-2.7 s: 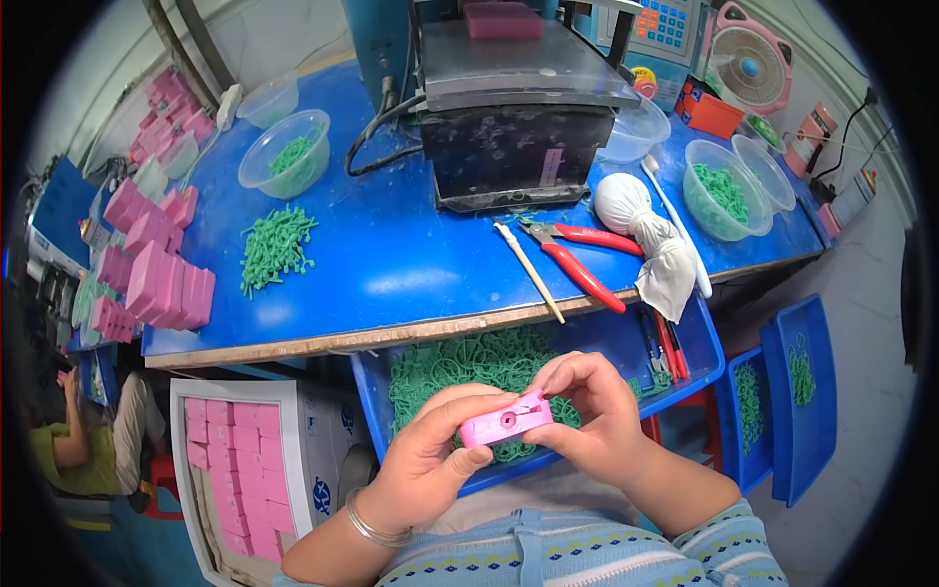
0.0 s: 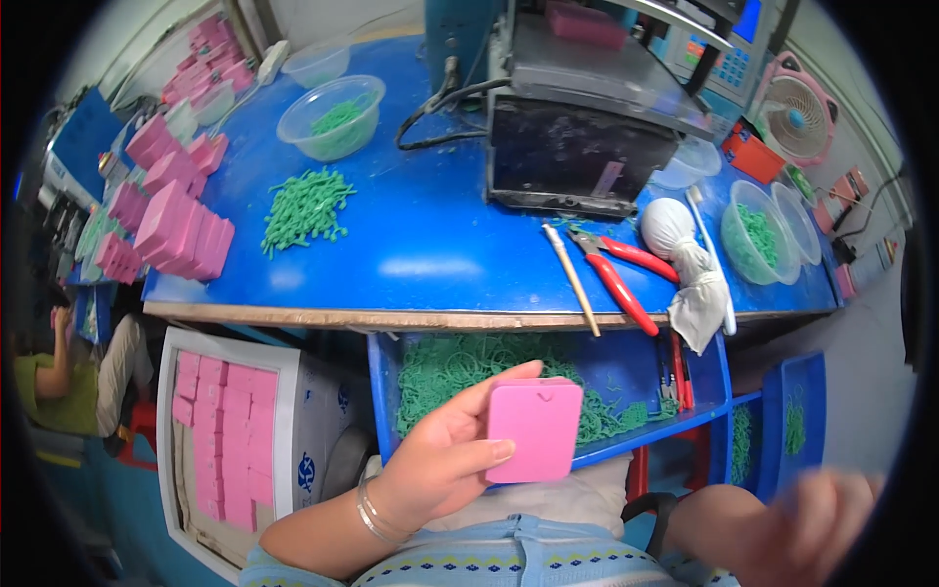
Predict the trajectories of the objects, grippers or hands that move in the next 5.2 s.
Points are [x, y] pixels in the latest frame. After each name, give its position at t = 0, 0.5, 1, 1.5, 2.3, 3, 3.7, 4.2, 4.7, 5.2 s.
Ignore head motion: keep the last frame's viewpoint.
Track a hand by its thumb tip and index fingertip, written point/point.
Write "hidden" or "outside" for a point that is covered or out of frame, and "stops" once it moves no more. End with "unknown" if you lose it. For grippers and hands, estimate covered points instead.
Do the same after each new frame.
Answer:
pink silicone mold block: [533, 431] [561, 424] [536, 434] [386, 333] [485, 328] [509, 360] [524, 396] [664, 100] [606, 36] hidden
pink silicone mold block: [585, 25] [585, 25] [585, 25] [585, 25] [537, 310] [441, 240] [441, 240] [428, 250] [436, 248] [437, 253]
clear acrylic plate: [594, 76] [594, 76] [594, 76] [599, 100] [529, 387] [508, 411] [530, 424] [660, 239] [604, 96] [593, 118]
left hand: [526, 443]/[543, 373] [552, 490]/[563, 381] [531, 471]/[535, 376] [407, 377]/[354, 250] [481, 378]/[471, 239] [531, 447]/[510, 345] [520, 457]/[534, 428] [451, 284]/[413, 220] [450, 283]/[406, 206] [448, 289]/[403, 209]
right hand: [807, 560]/[818, 534] [558, 421]/[531, 353] [618, 363]/[510, 349] [679, 133]/[626, 155] [582, 458]/[529, 397] [560, 496]/[510, 439] [556, 495]/[524, 474] [778, 336]/[674, 255] [688, 125]/[645, 140] [663, 129]/[636, 152]

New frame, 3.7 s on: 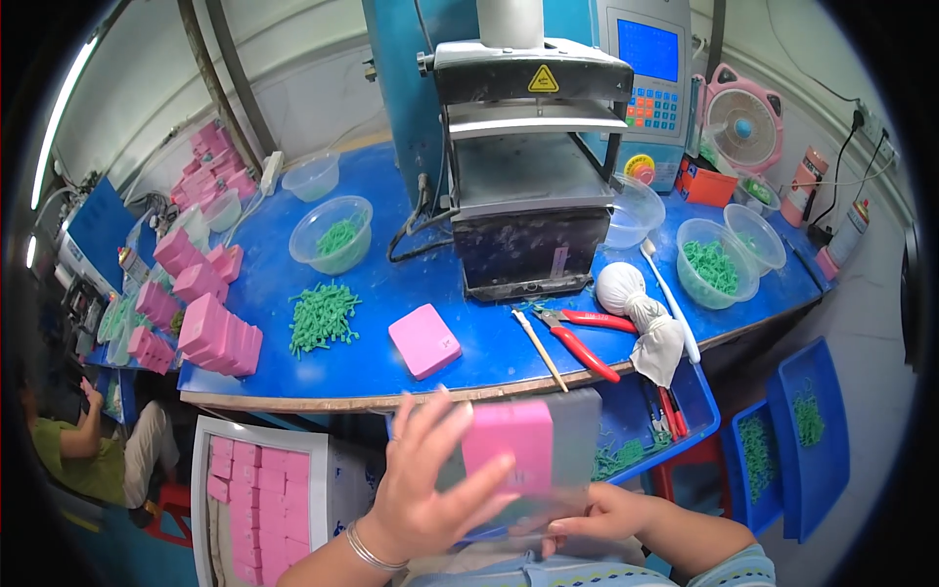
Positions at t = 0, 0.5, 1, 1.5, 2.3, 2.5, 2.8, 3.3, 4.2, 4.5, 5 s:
pink silicone mold block: [508, 446] [552, 211] [523, 147] hidden hidden hidden hidden hidden hidden hidden hidden
pink silicone mold block: [424, 340] [421, 344] [426, 342] [428, 345] [428, 347] [412, 368] [303, 479] [303, 584] hidden hidden hidden
thin pink silicone mold: hidden hidden hidden hidden hidden hidden hidden [246, 458] [266, 463] [274, 462] [469, 420]
clear acrylic plate: [521, 470] [562, 316] [532, 198] [528, 217] [531, 211] [515, 215] hidden hidden [532, 205] stops
wooden stick tool: [540, 349] [540, 349] [540, 349] [540, 349] [540, 349] [540, 349] [540, 349] [537, 346] [532, 340] [536, 336] [566, 330]
left hand: [505, 491]/[506, 465] [445, 367]/[407, 320] [443, 367]/[399, 311] [443, 371]/[397, 313] [438, 376]/[395, 322] [435, 402]/[381, 350] [335, 492]/[280, 469] outside [277, 468]/[258, 458] [279, 464]/[261, 446] [484, 463]/[468, 397]
right hand: [554, 525]/[524, 512] [675, 363]/[586, 322] [600, 205]/[571, 225] [582, 213]/[565, 238] [575, 206]/[560, 233] [586, 198]/[569, 226] [629, 189]/[610, 201] [645, 187]/[622, 191] [558, 379]/[561, 361] [560, 375]/[548, 354] [508, 423]/[535, 401]

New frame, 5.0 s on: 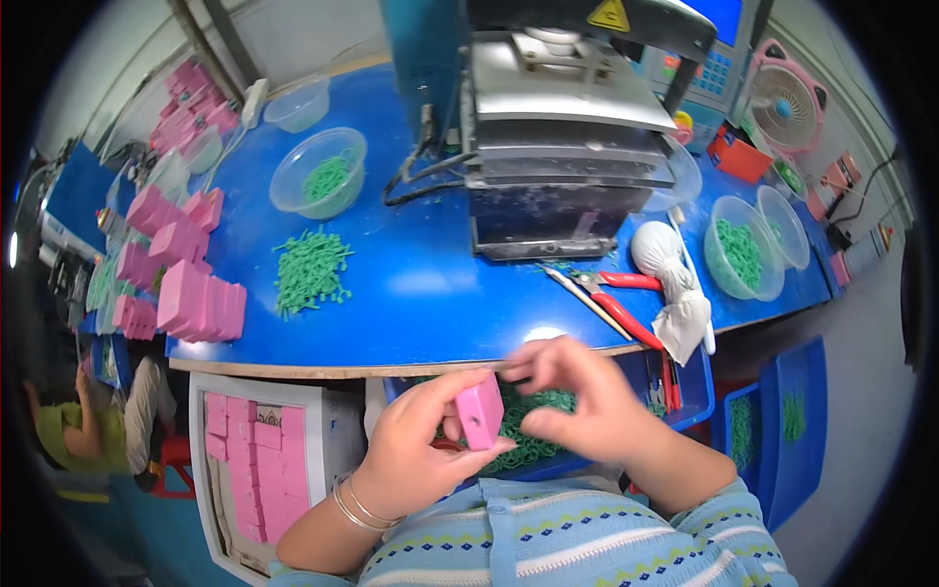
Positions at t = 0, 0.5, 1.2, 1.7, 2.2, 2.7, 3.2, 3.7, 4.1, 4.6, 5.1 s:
thin pink silicone mold: [478, 411] [491, 416] [473, 392] [474, 392] [476, 418] [468, 388] [467, 393] [429, 418] [452, 440] [458, 454] [462, 457]
green wax casting: hidden hidden [463, 401] [464, 400] [461, 396] [458, 391] [455, 385] [433, 396] [471, 447] [488, 472] [511, 455]
left hand: [489, 445]/[476, 377] [509, 464]/[485, 388] [487, 432]/[443, 351] [468, 415]/[449, 360] [488, 430]/[468, 397] [484, 411]/[454, 333] [475, 421]/[448, 343] [386, 349]/[426, 342] [415, 373]/[442, 358] [418, 382]/[450, 366] [429, 380]/[471, 374]
right hand: [518, 409]/[547, 382] [499, 404]/[465, 393] [494, 383]/[487, 382] [502, 371]/[496, 381] [492, 379]/[504, 378] [494, 388]/[466, 379] [520, 351]/[475, 380] [478, 462]/[481, 428] [463, 458]/[442, 428] [471, 472]/[460, 454] [485, 471]/[482, 453]

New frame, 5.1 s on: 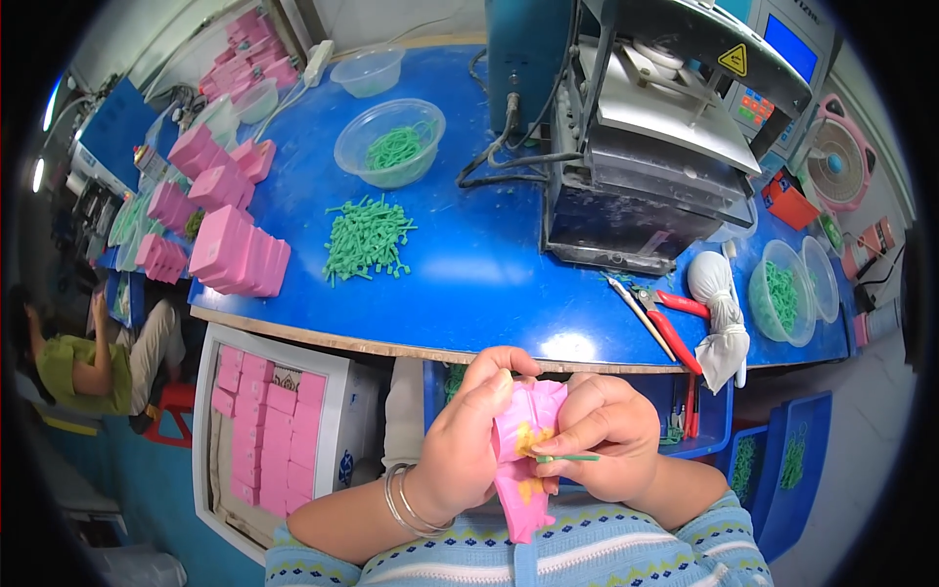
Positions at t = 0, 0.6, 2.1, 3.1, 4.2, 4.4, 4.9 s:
pink silicone mold block: hidden hidden hidden hidden [667, 143] [684, 222] [373, 406]
thin pink silicone mold: [525, 455] [537, 440] [514, 282] [509, 286] [435, 410] [446, 422] [340, 427]
clear acrylic plate: [668, 179] [668, 179] [668, 179] [668, 179] [665, 224] [698, 324] [544, 399]
green wax casting: [566, 458] [587, 423] [577, 386] hidden hidden hidden hidden
left hand: [497, 372]/[534, 372] [506, 358]/[546, 368] [579, 430]/[573, 361] [527, 331]/[498, 254] [416, 396]/[439, 383] [422, 376]/[450, 396] [314, 398]/[341, 388]
right hand: [535, 470]/[541, 452] [555, 440]/[562, 429] [586, 402]/[590, 382] [611, 388]/[622, 374] [702, 273]/[642, 301] [727, 417]/[679, 379] [626, 417]/[582, 419]

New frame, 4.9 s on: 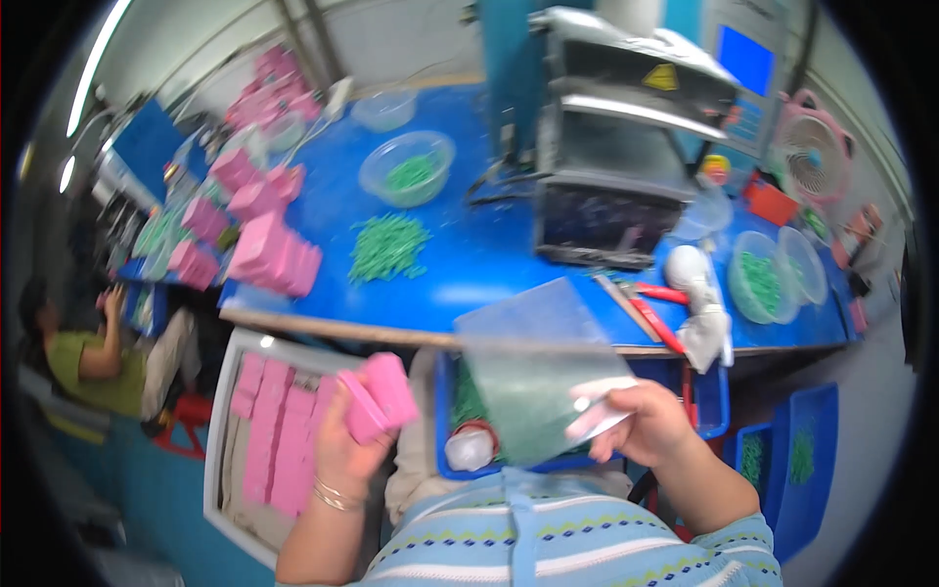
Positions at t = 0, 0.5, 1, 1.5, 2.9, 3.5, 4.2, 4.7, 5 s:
pink silicone mold block: [390, 389] [304, 524] hidden hidden hidden hidden hidden hidden hidden
thin pink silicone mold: [359, 406] [292, 530] hidden hidden [520, 279] [527, 355] [573, 296] [641, 150] [625, 117]
clear acrylic plate: [540, 370] [546, 318] [545, 327] [545, 327] [549, 336] [527, 377] [565, 357] [641, 222] [624, 159]
left hand: [337, 379]/[363, 372] [285, 511]/[284, 507] [276, 499]/[273, 498] [343, 402]/[366, 409] [523, 311]/[505, 241] [522, 396]/[527, 342] [500, 328]/[484, 264] [518, 372]/[503, 306] [517, 377]/[503, 308]
right hand: [618, 391]/[578, 396] [611, 358]/[578, 373] [629, 396]/[617, 397] [738, 163]/[741, 153] [605, 377]/[621, 398] [554, 436]/[523, 402] [613, 429]/[567, 395] [716, 240]/[649, 218] [695, 194]/[660, 186]

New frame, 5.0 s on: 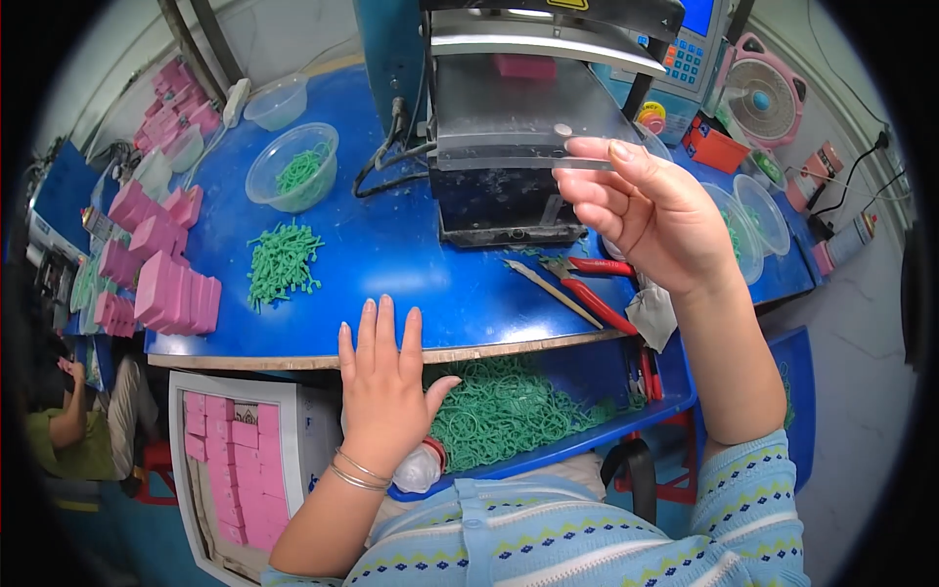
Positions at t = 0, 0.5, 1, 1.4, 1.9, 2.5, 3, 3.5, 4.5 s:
thin pink silicone mold: [244, 434] [244, 434] [246, 435] [284, 416] [475, 386] [453, 400] [400, 415] [428, 434] [447, 442]
clear acrylic plate: [528, 117] [543, 140] [531, 143] [528, 134] stops
green wax casting: hidden hidden hidden hidden hidden [436, 404] [376, 383] [411, 419] [448, 457]
left hand: [445, 383]/[411, 313] [190, 418]/[181, 413] [260, 441]/[234, 439] [294, 418]/[270, 393] [464, 455]/[406, 358] [472, 445]/[434, 369] [311, 336]/[377, 337] [374, 363]/[396, 351] [389, 372]/[422, 367]
right hand: [626, 149]/[578, 144] [639, 144]/[609, 177] [638, 145]/[609, 181] [465, 430]/[456, 377] [493, 359]/[440, 360] [489, 355]/[445, 376] [442, 458]/[490, 485] [429, 434]/[396, 413] [453, 451]/[427, 438]

